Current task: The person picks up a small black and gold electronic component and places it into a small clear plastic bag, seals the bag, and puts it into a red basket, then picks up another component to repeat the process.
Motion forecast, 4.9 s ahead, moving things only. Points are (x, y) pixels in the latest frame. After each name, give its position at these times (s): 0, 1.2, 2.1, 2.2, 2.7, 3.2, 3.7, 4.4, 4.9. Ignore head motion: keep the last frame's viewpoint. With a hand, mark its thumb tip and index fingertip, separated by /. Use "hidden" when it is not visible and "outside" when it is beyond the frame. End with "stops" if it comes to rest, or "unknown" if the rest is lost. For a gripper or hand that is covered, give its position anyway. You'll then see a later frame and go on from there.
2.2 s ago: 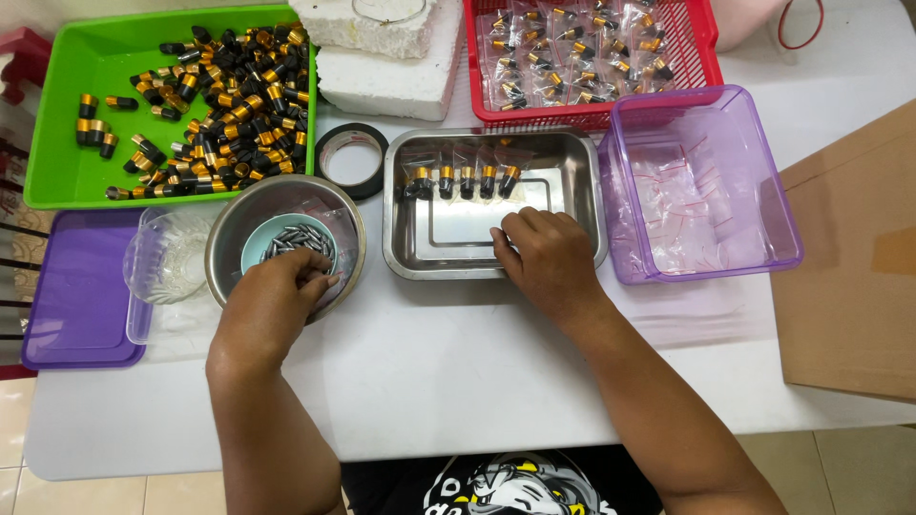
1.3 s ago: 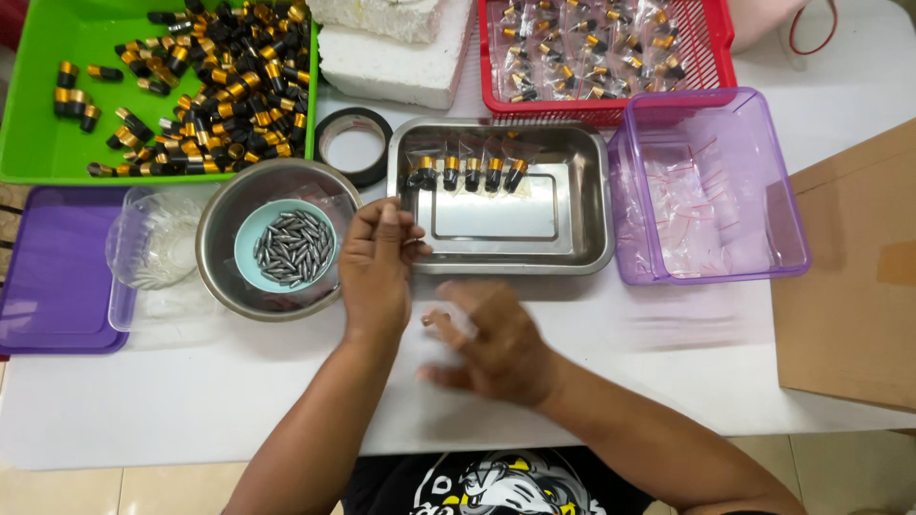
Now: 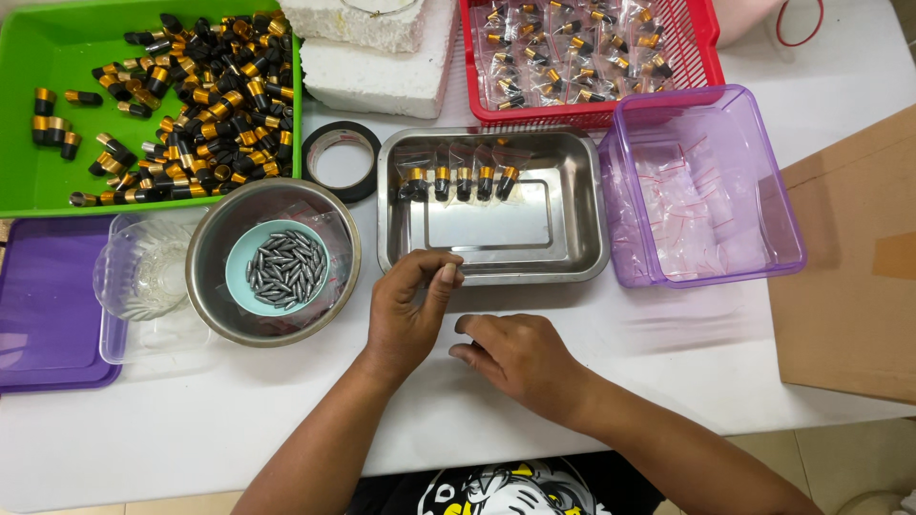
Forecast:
left hand: (447, 265)/(459, 261) (475, 274)/(472, 252) (454, 263)/(467, 251) (458, 266)/(467, 249) (471, 274)/(459, 264) stops
right hand: (458, 346)/(460, 334) (491, 256)/(484, 250) (487, 269)/(480, 253) (489, 266)/(483, 251) (475, 291)/(494, 301) (481, 286)/(495, 291) (478, 290)/(497, 291) (479, 289)/(502, 297) (477, 291)/(492, 289)

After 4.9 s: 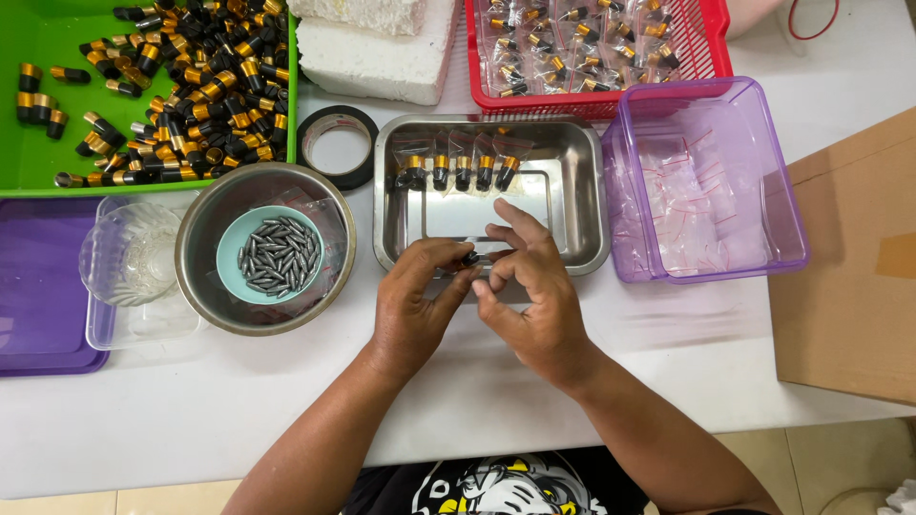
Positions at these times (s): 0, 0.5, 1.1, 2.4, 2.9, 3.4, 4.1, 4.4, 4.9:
black and gold component: (468, 257) (463, 253) (471, 268) (388, 287) (387, 290) (388, 295) (396, 277) (443, 257) (453, 257)
black and gold component: hidden hidden hidden hidden hidden hidden (432, 115) (458, 198) (464, 205)
left hand: (472, 268)/(467, 245) (468, 267)/(463, 241) (481, 285)/(465, 247) (396, 298)/(392, 278) (396, 296)/(389, 281) (397, 299)/(390, 286) (406, 285)/(399, 270) (446, 261)/(442, 251) (459, 260)/(459, 252)
right hand: (476, 284)/(491, 281) (489, 272)/(507, 240) (489, 277)/(511, 291) (290, 120)/(292, 111) (287, 130)/(274, 123) (286, 111)/(276, 113) (446, 119)/(445, 107) (468, 209)/(468, 186) (462, 220)/(466, 195)

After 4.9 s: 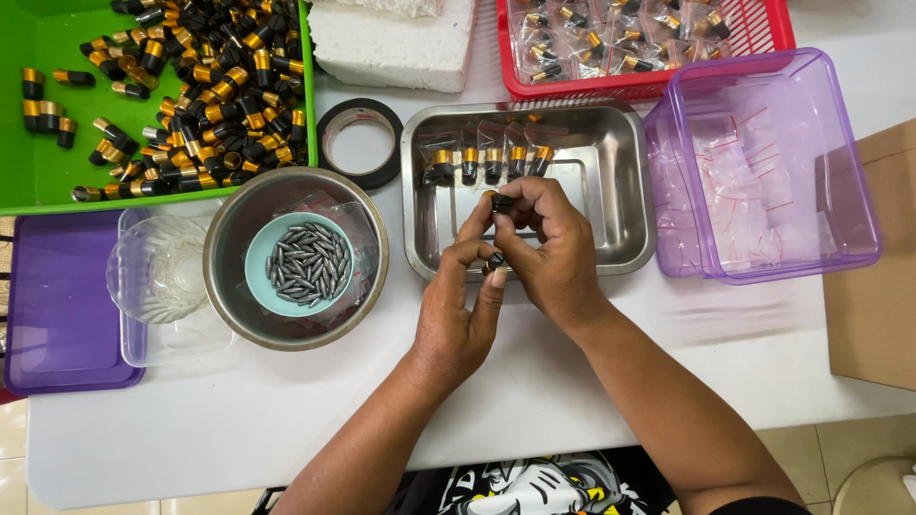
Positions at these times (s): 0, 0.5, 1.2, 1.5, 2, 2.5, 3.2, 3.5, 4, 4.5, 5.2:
black and gold component: (494, 262) (493, 259) (497, 259) (485, 247) (482, 243) (481, 240) (480, 247) (482, 250) (485, 254) (484, 253) (472, 248)
black and gold component: (501, 203) (502, 204) (504, 197) (512, 204) (506, 228) (499, 230) (523, 197) (485, 92) hidden hidden hidden
left hand: (500, 266)/(500, 256) (498, 266)/(496, 257) (503, 266)/(499, 254) (486, 256)/(484, 242) (482, 255)/(489, 231) (477, 253)/(482, 228) (482, 256)/(483, 236) (487, 262)/(484, 240) (489, 267)/(487, 247) (488, 265)/(486, 246) (470, 263)/(464, 228)
right hand: (499, 219)/(502, 192) (501, 213)/(500, 188) (504, 211)/(496, 182) (511, 217)/(500, 189) (506, 236)/(497, 211) (498, 240)/(490, 216) (519, 218)/(525, 184) (476, 123)/(474, 94) (329, 115)/(300, 122) (264, 85)/(230, 70) (670, 312)/(647, 301)

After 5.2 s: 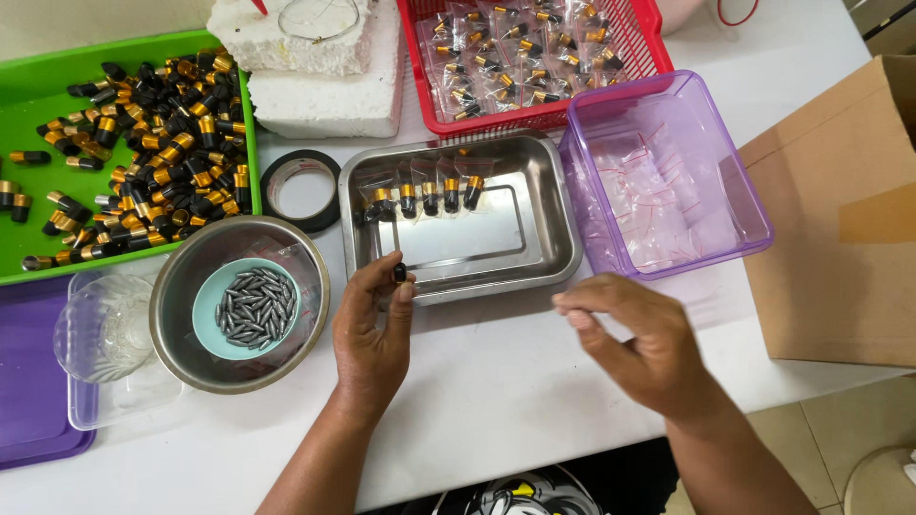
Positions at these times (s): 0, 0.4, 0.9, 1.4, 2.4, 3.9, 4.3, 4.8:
black and gold component: (401, 273) (388, 271) (400, 278) (406, 278) (395, 296) (411, 312) (418, 312) (480, 252)
small clear zip bag: hidden hidden hidden hidden (539, 210) (431, 296) (419, 295) (414, 296)
left hand: (400, 287)/(392, 255) (396, 287)/(383, 256) (407, 293)/(396, 262) (412, 295)/(401, 262) (402, 302)/(409, 292) (444, 304)/(426, 306) (445, 310)/(418, 294) (428, 300)/(419, 271)
right hand: (576, 308)/(555, 301) (645, 222)/(649, 200) (643, 242)/(642, 219) (671, 204)/(676, 216) (561, 206)/(562, 204) (412, 325)/(402, 306) (419, 326)/(419, 312) (484, 262)/(491, 254)

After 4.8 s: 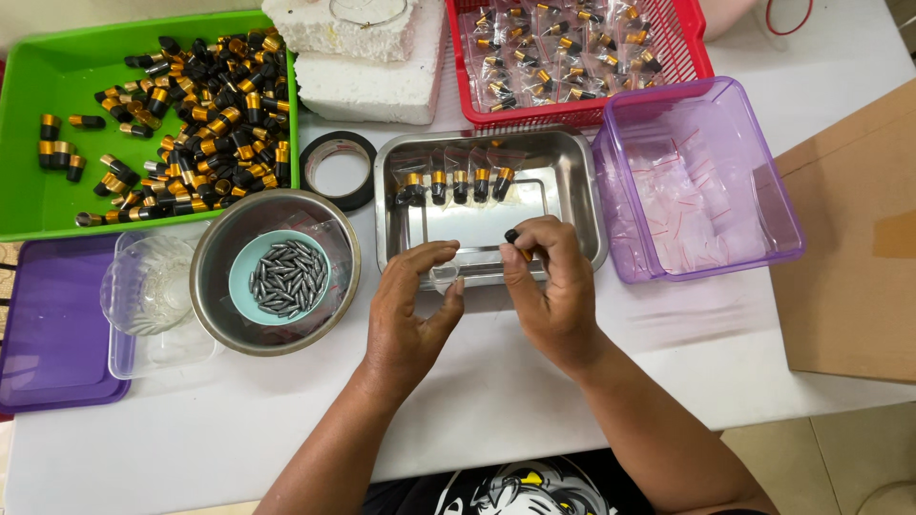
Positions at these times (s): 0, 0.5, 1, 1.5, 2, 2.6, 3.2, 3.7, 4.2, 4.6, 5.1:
black and gold component: (514, 237) (499, 236) (485, 243) (494, 241) (475, 255) (468, 260) (462, 265) (455, 260) (451, 257) (447, 257) (442, 266)
small clear zip bag: (445, 276) (444, 274) (442, 276) (447, 278) (448, 281) (440, 289) (464, 261) (458, 259) (455, 257) (452, 257) (450, 263)
left hand: (458, 281)/(452, 252) (460, 283)/(429, 220) (463, 284)/(417, 218) (466, 286)/(420, 219) (468, 290)/(417, 224) (468, 289)/(426, 228) (464, 283)/(412, 218) (453, 273)/(414, 219) (447, 267)/(426, 227) (443, 266)/(439, 247) (448, 267)/(447, 249)
right hand: (516, 248)/(524, 241) (504, 247)/(502, 232) (493, 254)/(491, 232) (495, 250)/(492, 226) (482, 263)/(484, 247) (451, 286)/(452, 275) (487, 253)/(480, 259) (473, 266)/(476, 261) (474, 264)/(470, 257) (472, 269)/(472, 257) (468, 268)/(460, 272)

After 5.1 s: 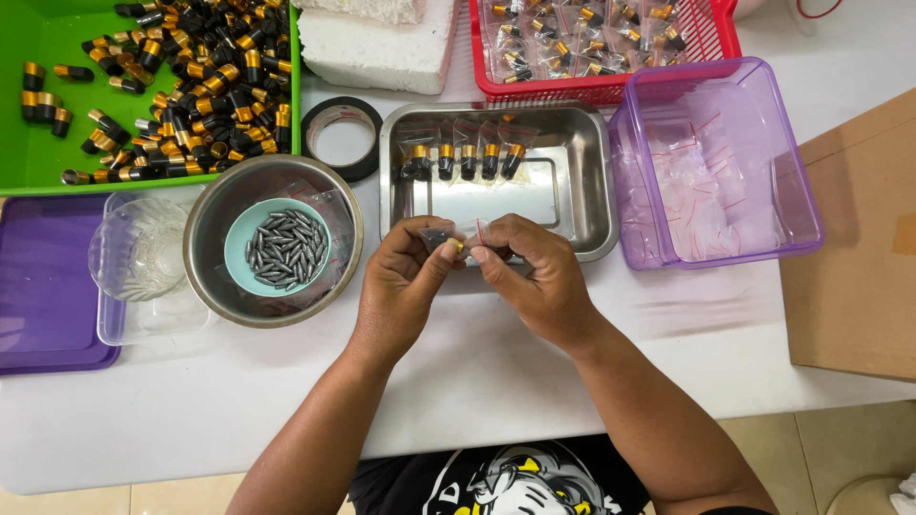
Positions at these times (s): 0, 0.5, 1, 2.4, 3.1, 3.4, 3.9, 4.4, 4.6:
black and gold component: (448, 242) (445, 249) (447, 256) (433, 268) (431, 269) (428, 267) hidden hidden hidden
small clear zip bag: (457, 239) (454, 239) (455, 246) (446, 261) (445, 262) (443, 259) (441, 255) (451, 261) (459, 276)
left hand: (453, 243)/(453, 225) (455, 248)/(444, 236) (462, 255)/(447, 240) (462, 254)/(457, 251) (464, 253)/(458, 249) (462, 251)/(458, 251) (458, 251)/(458, 252) (469, 265)/(473, 274) (466, 269)/(472, 280)
right hand: (476, 245)/(467, 249) (485, 242)/(483, 230) (485, 244)/(481, 242) (475, 260)/(473, 259) (473, 257)/(466, 259) (471, 255)/(462, 258) (466, 256)/(461, 268) (478, 272)/(476, 293) (480, 280)/(479, 299)

